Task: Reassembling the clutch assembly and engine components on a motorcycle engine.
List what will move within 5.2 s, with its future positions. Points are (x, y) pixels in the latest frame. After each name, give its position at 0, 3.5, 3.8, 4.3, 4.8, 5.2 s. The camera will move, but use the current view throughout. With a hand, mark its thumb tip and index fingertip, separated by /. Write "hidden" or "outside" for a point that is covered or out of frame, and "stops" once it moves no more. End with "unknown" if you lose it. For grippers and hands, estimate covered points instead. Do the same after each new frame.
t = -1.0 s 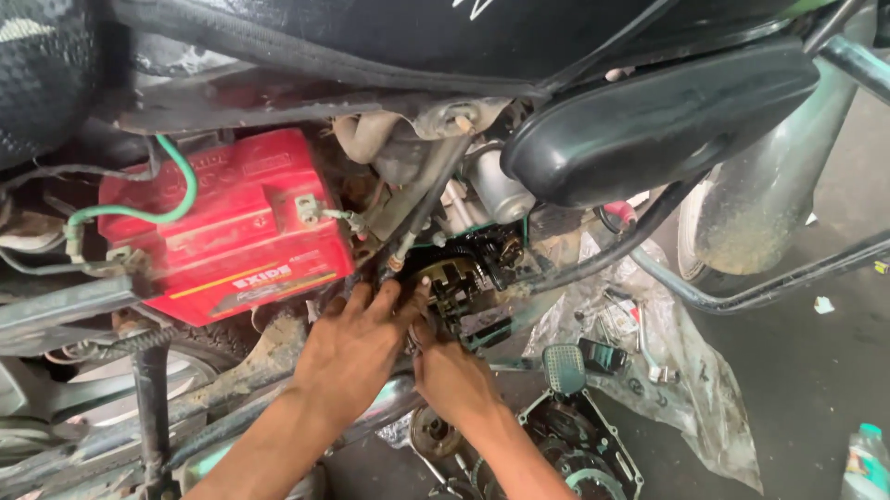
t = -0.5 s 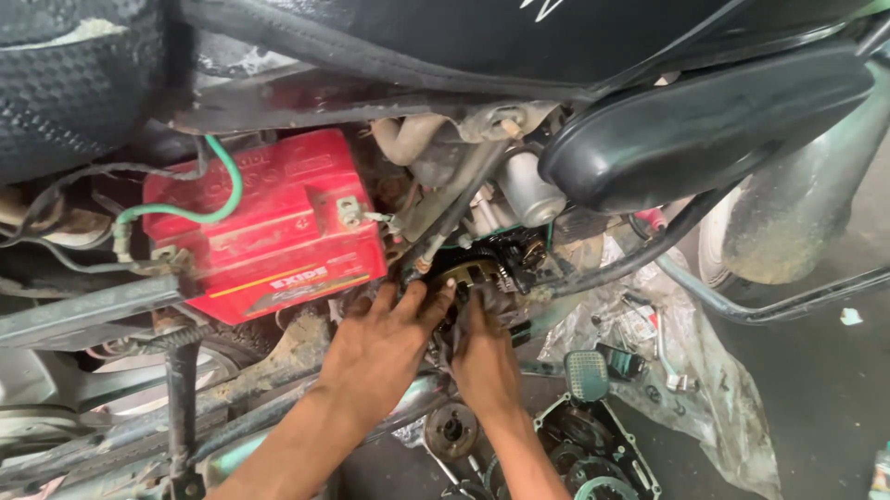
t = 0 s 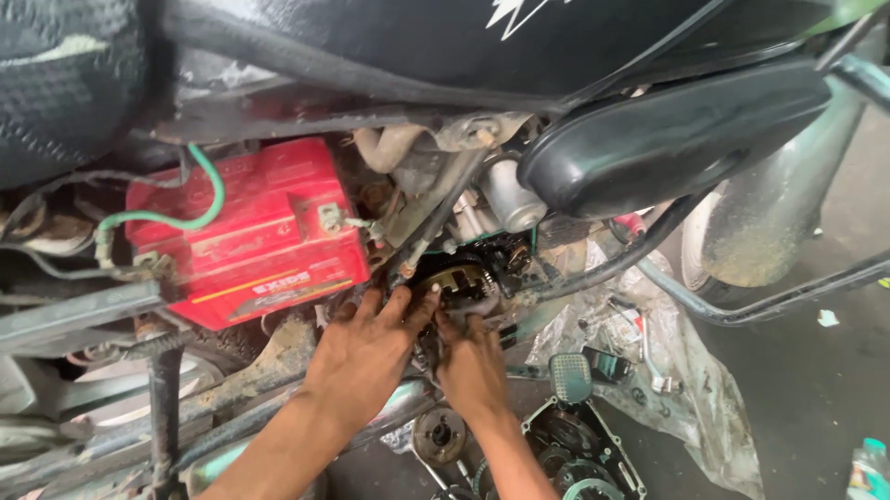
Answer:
grey cleaning rag: (470, 314) hidden (474, 343) (452, 301) (416, 357) (452, 303)
left hand: (389, 346)/(428, 289) (423, 377)/(448, 339) (412, 337)/(448, 285) (403, 342)/(446, 281) stops
right hand: (454, 346)/(454, 296) (554, 348)/(560, 346) (511, 325)/(492, 331) (451, 293)/(457, 267) (438, 356)/(427, 342) (455, 298)/(457, 279)

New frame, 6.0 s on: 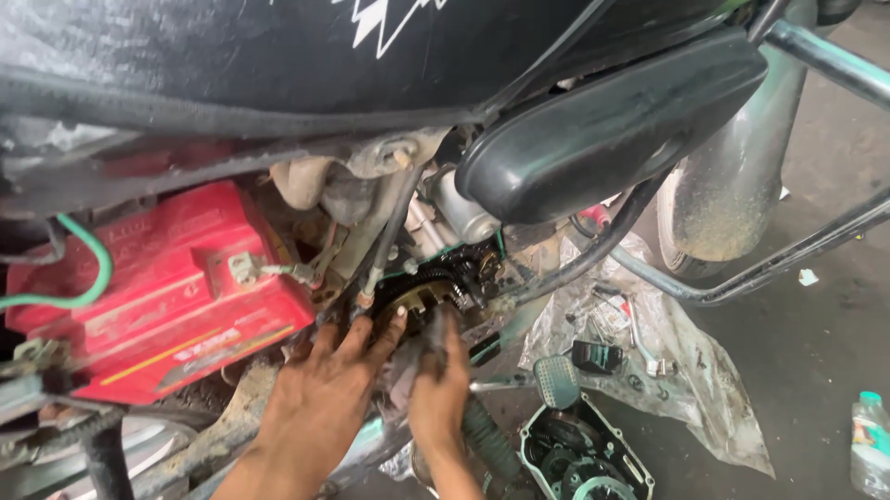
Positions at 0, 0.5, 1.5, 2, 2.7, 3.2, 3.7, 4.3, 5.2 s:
grey cleaning rag: (413, 358) (412, 367) (410, 387) (467, 321) (428, 385) (390, 411) (420, 355) (419, 344) (423, 333)
right hand: (428, 365)/(447, 324) (398, 334)/(390, 319) (423, 382)/(421, 366) (434, 363)/(452, 305) (441, 342)/(422, 335) (402, 393)/(394, 357) (432, 345)/(436, 308) (433, 309)/(433, 302) (415, 325)/(428, 307)

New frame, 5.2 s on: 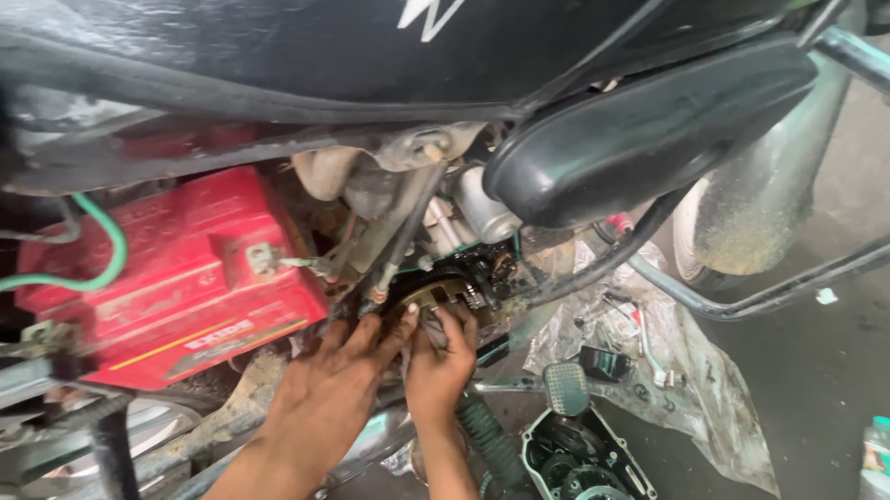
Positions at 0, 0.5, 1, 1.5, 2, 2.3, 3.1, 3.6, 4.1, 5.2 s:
grey cleaning rag: (431, 331) (422, 348) (470, 368) (472, 323) (456, 323) (454, 330) (423, 349) (424, 397) (416, 385) (463, 372)
right hand: (423, 322)/(437, 304) (439, 321)/(433, 319) (506, 347)/(516, 358) (428, 362)/(461, 297) (423, 363)/(458, 294) (417, 374)/(416, 326) (415, 356)/(403, 344) (467, 359)/(457, 342) (448, 339)/(433, 304) (496, 323)/(466, 316)

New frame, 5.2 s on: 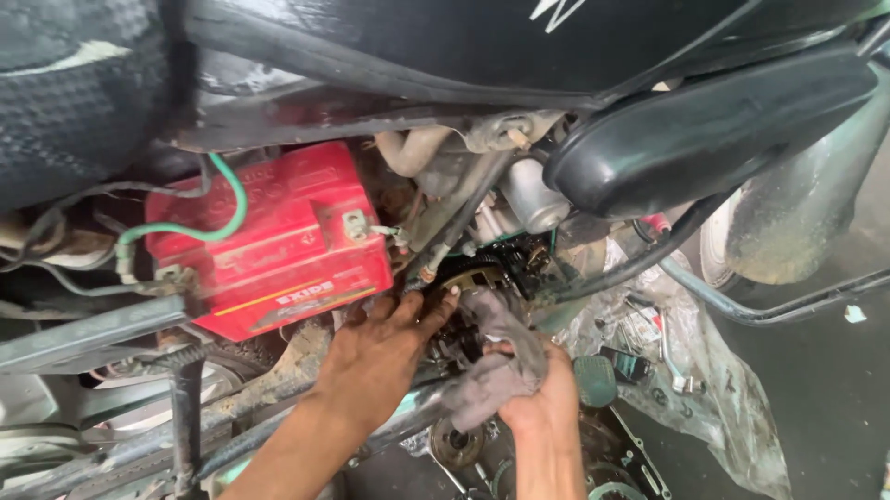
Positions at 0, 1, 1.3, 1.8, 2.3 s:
grey cleaning rag: (496, 361) (495, 311) (491, 315) (475, 332) (477, 316)
right hand: (530, 316)/(503, 307) (496, 301)/(525, 286) (489, 301)/(529, 290) (494, 320)/(482, 317) (448, 318)/(443, 311)

